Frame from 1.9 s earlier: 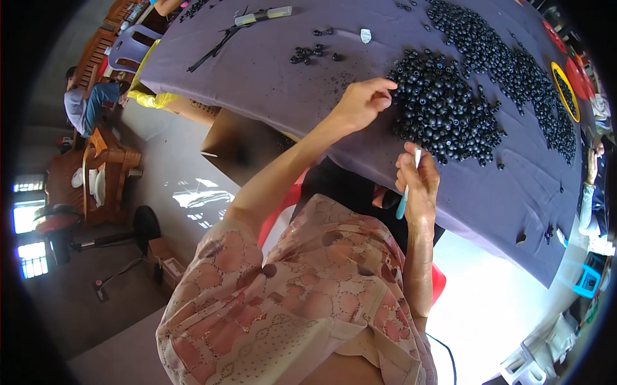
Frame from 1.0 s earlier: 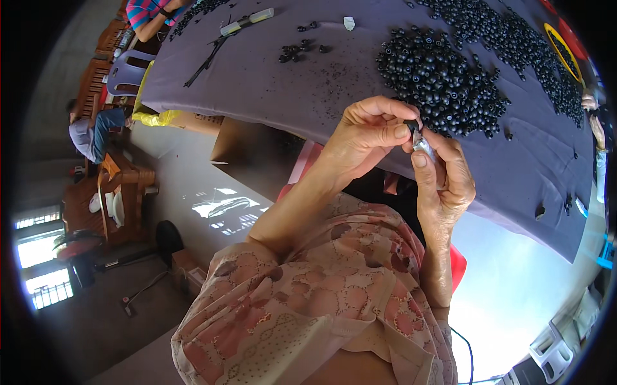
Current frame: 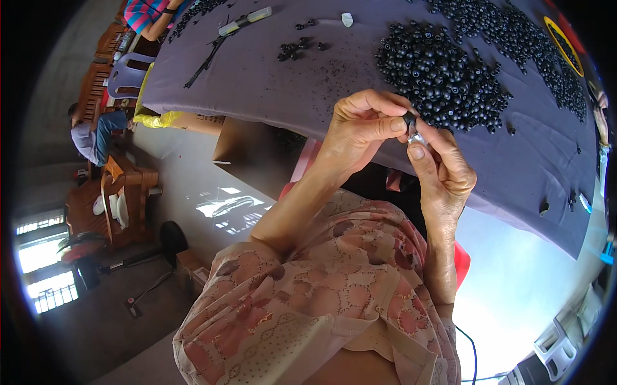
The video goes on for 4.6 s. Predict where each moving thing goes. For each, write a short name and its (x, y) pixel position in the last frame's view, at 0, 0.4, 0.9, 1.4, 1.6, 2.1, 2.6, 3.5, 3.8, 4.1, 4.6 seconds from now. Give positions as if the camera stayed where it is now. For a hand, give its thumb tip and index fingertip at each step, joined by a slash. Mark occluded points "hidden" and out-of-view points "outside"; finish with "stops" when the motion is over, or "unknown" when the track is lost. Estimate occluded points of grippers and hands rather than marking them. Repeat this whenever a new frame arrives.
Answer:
small knife with blue and white handle: (417, 141) (417, 140) (417, 138) (419, 138) (421, 140) (422, 143) (421, 143) (417, 136) (419, 133) (432, 149) (430, 149)
right hand: (413, 148)/(420, 123) (414, 146)/(419, 123) (415, 140)/(421, 119) (420, 142)/(421, 121) (418, 145)/(424, 121) (415, 147)/(423, 124) (418, 148)/(422, 125) (416, 140)/(419, 120) (423, 135)/(422, 115) (438, 115)/(424, 104) (417, 119)/(413, 105)

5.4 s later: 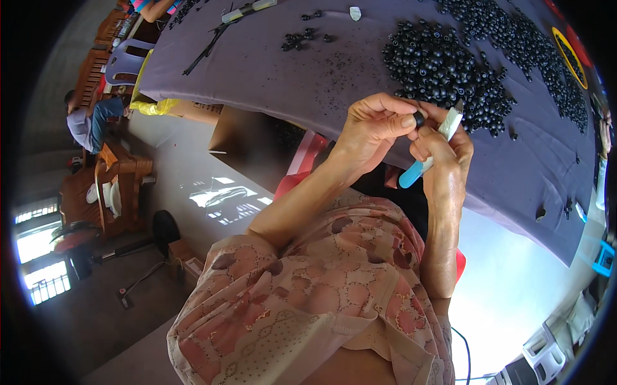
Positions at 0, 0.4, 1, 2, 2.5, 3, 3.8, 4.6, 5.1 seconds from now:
small knife with blue and white handle: (434, 147) (418, 151) (430, 166) (430, 156) (435, 156) (430, 157) (430, 154) (423, 150) (424, 144)
small black bead: (417, 119) (394, 98) hidden hidden hidden hidden hidden hidden hidden
small black bead: hidden hidden hidden (408, 100) (423, 127) (422, 127) (422, 127) (418, 126) (416, 122)
left hand: (406, 123)/(409, 110) (385, 98)/(388, 91) (321, 31)/(319, 29) (398, 95)/(409, 90) (408, 125)/(422, 115) (407, 124)/(417, 111) (408, 124)/(415, 114) (404, 126)/(409, 116) (403, 122)/(409, 113)
right hand: (426, 128)/(421, 105) (407, 128)/(403, 110) (423, 142)/(421, 130) (423, 125)/(420, 114) (436, 158)/(434, 132) (426, 160)/(434, 140) (422, 157)/(433, 140) (417, 154)/(423, 135) (419, 147)/(426, 129)

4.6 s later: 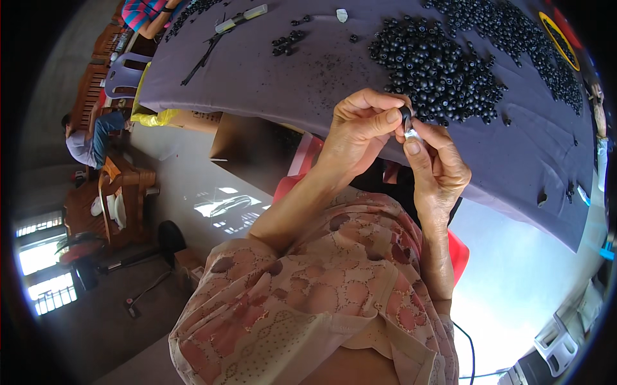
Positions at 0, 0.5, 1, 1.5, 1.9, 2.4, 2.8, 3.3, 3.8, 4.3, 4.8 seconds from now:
small knife with blue and white handle: (414, 138) (414, 132) (414, 134) (412, 132) (413, 127) (424, 144) (422, 141) (411, 127) (409, 127) (405, 123) (411, 119)
small black bead: (405, 114) (403, 111) (404, 108) (403, 108) (403, 108) (406, 109) (400, 107) (396, 102) stops
left hand: (392, 116)/(396, 105) (390, 111)/(396, 102) (388, 107)/(396, 99) (388, 109)/(393, 98) (388, 107)/(392, 96) (394, 109)/(396, 99) (388, 109)/(391, 102) (384, 102)/(386, 90) stops
right hand: (408, 143)/(412, 123) (410, 135)/(415, 118) (410, 140)/(415, 119) (410, 138)/(413, 118) (409, 132)/(413, 115) (417, 111)/(418, 115) (408, 111)/(414, 113) (410, 130)/(411, 107) (404, 131)/(410, 109) (405, 125)/(405, 109) (412, 118)/(409, 103)

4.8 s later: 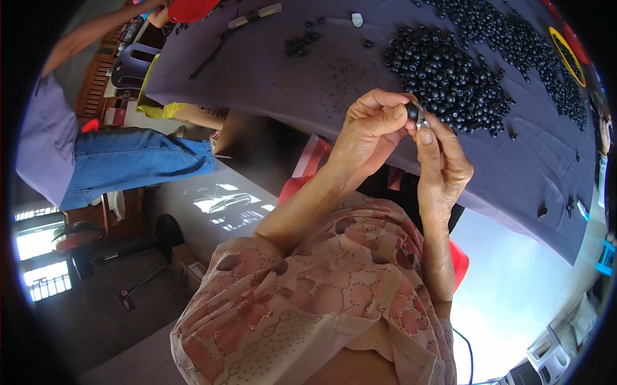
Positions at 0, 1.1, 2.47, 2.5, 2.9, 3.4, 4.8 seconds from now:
small knife with blue and white handle: (423, 128) (422, 157) (440, 144) (442, 144) (455, 160) (439, 149) (438, 145)
small black bead: hidden hidden (428, 118) (429, 118) (438, 130) (436, 120) (431, 119)
left hand: (399, 111)/(399, 102) (325, 46)/(329, 42) (415, 121)/(429, 102) (416, 122)/(430, 103) (428, 134)/(436, 116) (422, 126)/(432, 106) (420, 121)/(432, 107)
right hand: (425, 128)/(423, 112) (414, 129)/(412, 124) (436, 148)/(445, 129) (436, 148)/(445, 130) (445, 130)/(448, 128) (437, 153)/(442, 138) (433, 146)/(439, 135)

